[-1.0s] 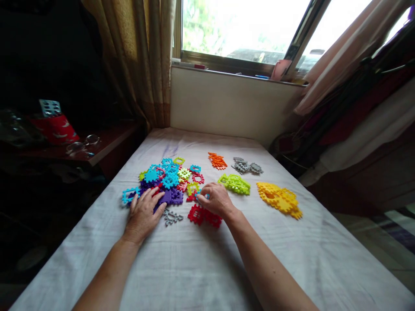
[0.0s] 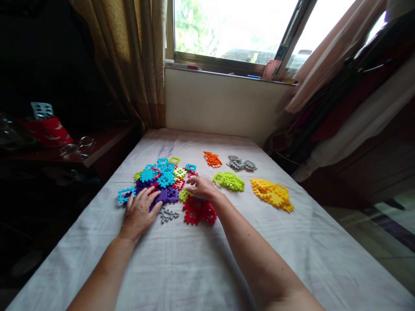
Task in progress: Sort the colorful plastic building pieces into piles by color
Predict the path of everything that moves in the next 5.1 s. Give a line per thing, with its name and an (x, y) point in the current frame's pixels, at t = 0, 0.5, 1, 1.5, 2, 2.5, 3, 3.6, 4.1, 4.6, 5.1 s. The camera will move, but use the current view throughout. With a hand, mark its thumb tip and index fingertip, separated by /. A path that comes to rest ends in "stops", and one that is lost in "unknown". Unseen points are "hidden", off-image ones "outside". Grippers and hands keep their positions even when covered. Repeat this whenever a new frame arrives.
lime green frame piece: (184, 195) (201, 173) (225, 178) hidden hidden hidden hidden hidden hidden hidden hidden
lime green lattice piece: (180, 173) (180, 173) (180, 173) (178, 173) (179, 172) (234, 177) hidden hidden hidden hidden hidden
lime green toothed piece: hidden hidden hidden hidden hidden (180, 174) (180, 174) (179, 176) (239, 178) hidden hidden
right hand: (188, 190)/(186, 186) (207, 173)/(204, 172) (227, 179)/(222, 178) (177, 177)/(179, 172) (176, 175)/(180, 170) (231, 178)/(233, 173) (185, 180)/(185, 178) (184, 178)/(183, 179) (235, 176)/(235, 175) (240, 180)/(239, 177) (181, 176)/(182, 175)

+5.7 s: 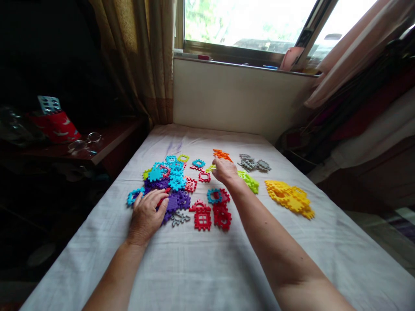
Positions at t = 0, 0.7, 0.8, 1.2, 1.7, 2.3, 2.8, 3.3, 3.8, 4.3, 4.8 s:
lime green square frame piece: (184, 159) (184, 159) (183, 159) (201, 158) (235, 176) hidden hidden hidden hidden hidden hidden
lime green solid piece: (147, 175) (147, 175) (147, 175) (147, 175) (147, 175) (147, 171) (155, 162) (173, 156) (216, 171) (230, 176) (226, 180)
left hand: (166, 199)/(169, 197) (155, 195)/(157, 193) (155, 196)/(157, 193) (154, 195)/(156, 193) (142, 189)/(144, 187) (146, 175)/(143, 172) (151, 162)/(150, 159) (168, 156)/(166, 153) (213, 167)/(206, 167) (228, 170)/(222, 169) (222, 227)/(221, 203)
right hand: (215, 170)/(213, 165) (194, 162)/(187, 159) (189, 162)/(183, 159) (204, 161)/(203, 161) (237, 181)/(232, 180) (241, 210)/(235, 212) (242, 211)/(235, 213) (241, 211)/(234, 212) (241, 211)/(234, 212) (240, 211)/(233, 212) (236, 209)/(230, 201)

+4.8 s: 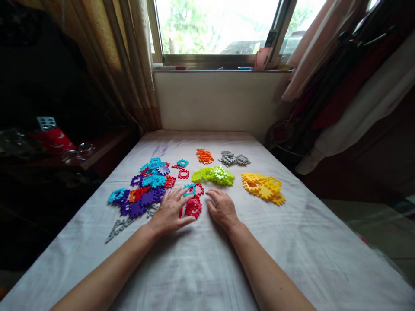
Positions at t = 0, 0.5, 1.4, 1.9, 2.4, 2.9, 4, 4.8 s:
blue round-hole piece: (189, 189) (189, 189) (189, 189) (189, 189) (189, 189) (181, 182) (201, 199) (201, 199)
blue frame piece: (117, 195) (117, 195) (117, 195) (117, 195) (117, 195) (117, 195) (121, 191) (136, 184)
left hand: (193, 217)/(194, 197) (167, 211)/(174, 201) (143, 194)/(144, 188) (144, 195)/(147, 188) (144, 195)/(147, 189) (144, 195)/(147, 189) (121, 190)/(118, 186) (136, 192)/(134, 184)
right hand: (208, 201)/(203, 195) (186, 202)/(180, 196) (169, 167)/(173, 167) (196, 176)/(197, 177) (183, 182)/(185, 179) (182, 187)/(184, 182) (203, 201)/(204, 199) (153, 186)/(155, 183)

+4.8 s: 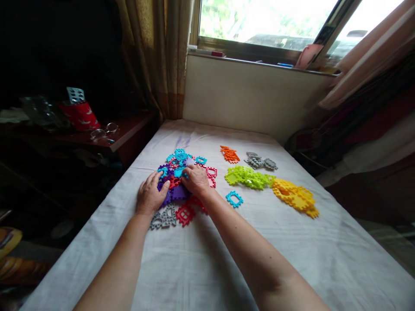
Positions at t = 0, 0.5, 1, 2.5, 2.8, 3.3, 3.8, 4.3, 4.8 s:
blue frame piece: (162, 173) (164, 181) (167, 176) (210, 203) (241, 194) (252, 201) hidden hidden hidden
blue solid piece: (181, 172) (225, 189) (234, 199) (250, 200) hidden hidden hidden hidden hidden
blue window piece: (197, 181) (197, 181) (197, 181) (197, 181) (197, 181) (197, 181) (197, 181) (197, 181) (222, 186)
left hand: (166, 181)/(162, 172) (168, 184)/(167, 176) (169, 184)/(168, 178) (205, 209)/(210, 191) (198, 203)/(200, 191) (184, 194)/(187, 190) (199, 212)/(203, 203) (184, 200)/(189, 195) (187, 200)/(190, 195)
right hand: (182, 177)/(183, 175) (228, 195)/(226, 192) (231, 204)/(232, 194) (216, 201)/(213, 193) (245, 193)/(242, 188) (262, 195)/(259, 190) (211, 190)/(207, 186) (201, 188)/(196, 177) (228, 185)/(225, 181)

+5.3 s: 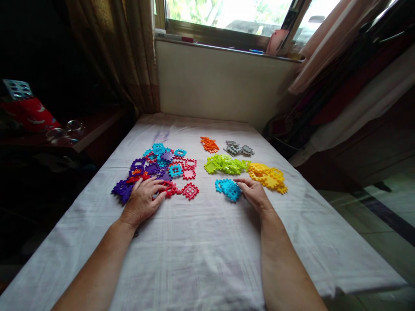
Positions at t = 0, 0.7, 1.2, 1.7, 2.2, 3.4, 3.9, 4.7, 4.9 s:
blue square frame piece: (175, 170) (175, 171) (190, 168) (233, 185) hidden hidden hidden hidden hidden
blue square frame piece: (180, 153) (180, 153) (180, 153) (180, 153) (180, 153) (180, 153) (187, 156) (202, 162) (219, 183)
left hand: (166, 193)/(167, 190) (163, 192)/(166, 190) (164, 191)/(167, 190) (163, 192)/(165, 192) (148, 178)/(150, 179) (137, 174)/(142, 173) stops
right hand: (238, 183)/(233, 181) (181, 177)/(175, 167) (191, 175)/(193, 166) (235, 184)/(237, 183) (187, 171)/(186, 164) (144, 153)/(150, 149) (168, 153)/(167, 155) (203, 161)/(201, 158) (221, 180)/(217, 177)

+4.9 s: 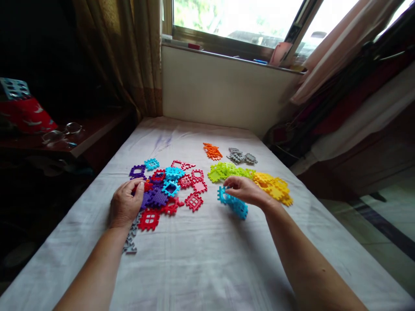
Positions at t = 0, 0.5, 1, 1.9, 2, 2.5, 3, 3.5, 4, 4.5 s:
blue frame piece: (171, 187) (171, 187) (185, 185) hidden hidden hidden hidden hidden hidden hidden
blue toothed piece: (174, 173) (174, 173) (174, 173) (174, 173) (174, 173) (191, 172) (240, 197) hidden hidden hidden
blue toothed piece: hidden hidden hidden hidden hidden (175, 173) (175, 173) (176, 174) (197, 176) (243, 203)
right hand: (227, 191)/(222, 188) (190, 188)/(191, 187) (186, 194)/(190, 183) (193, 182)/(193, 176) (181, 178)/(181, 169) (192, 177)/(193, 170) (245, 198)/(246, 195) (182, 177)/(186, 171) (198, 184)/(200, 175) (246, 208)/(250, 199)

